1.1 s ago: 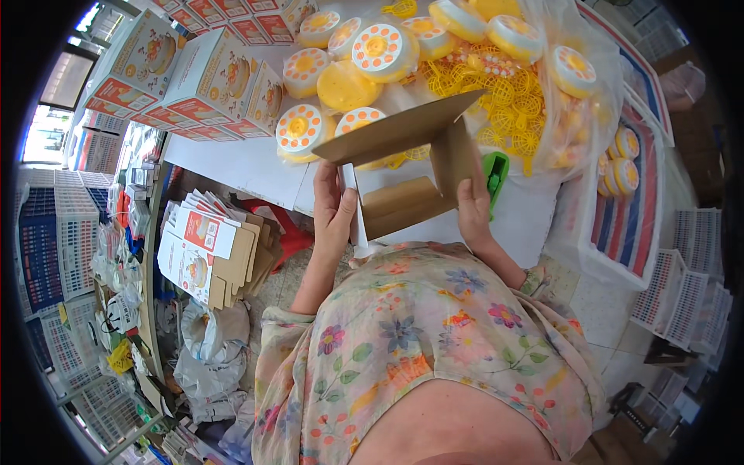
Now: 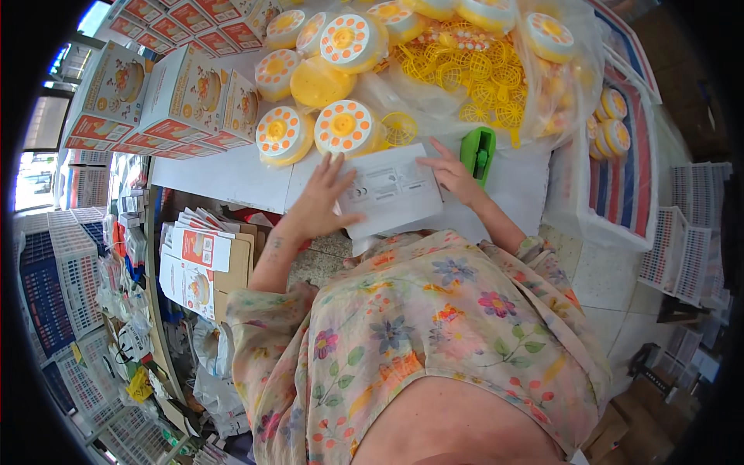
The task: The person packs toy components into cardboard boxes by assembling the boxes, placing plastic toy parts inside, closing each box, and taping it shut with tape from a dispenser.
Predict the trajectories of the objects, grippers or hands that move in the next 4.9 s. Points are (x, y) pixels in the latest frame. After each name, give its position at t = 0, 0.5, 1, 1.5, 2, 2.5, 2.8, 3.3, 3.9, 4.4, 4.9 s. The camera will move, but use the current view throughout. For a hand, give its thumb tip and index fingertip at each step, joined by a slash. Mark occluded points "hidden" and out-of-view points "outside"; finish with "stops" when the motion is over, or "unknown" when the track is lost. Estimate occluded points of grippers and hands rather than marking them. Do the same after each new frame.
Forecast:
white cardboard toy box: (389, 191) (378, 194) (376, 188) (386, 179) (391, 171) (396, 169) (399, 170) (398, 169) (395, 168) (390, 168) (384, 179)
left hand: (351, 215)/(352, 169) (360, 236)/(350, 174) (367, 234)/(375, 207) (375, 235)/(388, 212) (397, 219)/(412, 199) (397, 209)/(414, 194) (397, 211)/(415, 194) (398, 209)/(414, 193) (401, 207)/(408, 188) (399, 206)/(407, 184) (329, 178)/(337, 174)
right hand: (429, 180)/(420, 156) (413, 215)/(378, 183) (418, 202)/(395, 188) (425, 170)/(423, 145) (439, 165)/(434, 147) (482, 179)/(483, 182) (476, 184)/(479, 189) (473, 203)/(472, 211) (417, 203)/(418, 205) (418, 198)/(423, 194) (441, 170)/(437, 174)

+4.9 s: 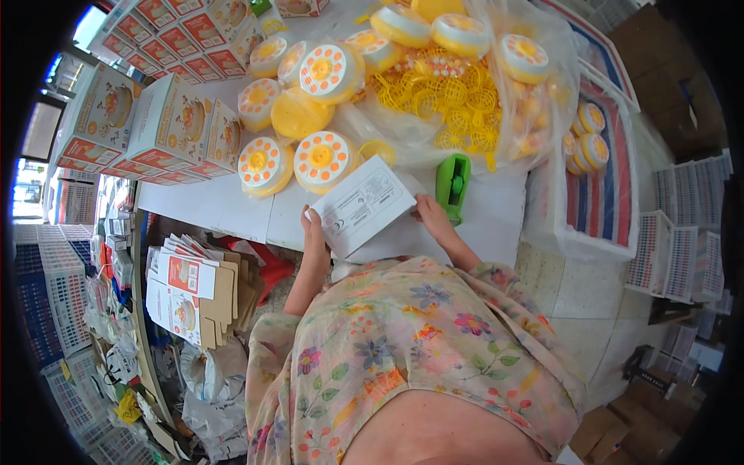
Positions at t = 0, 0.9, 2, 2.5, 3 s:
white cardboard toy box: (362, 208) (333, 195) (362, 229) stops
left hand: (308, 209)/(317, 204) (299, 225)/(288, 216) (209, 411)/(108, 303) (195, 408)/(113, 338) (170, 392)/(100, 311)
right hand: (418, 197)/(414, 201) (409, 198)/(404, 164) (635, 380)/(659, 398) unknown

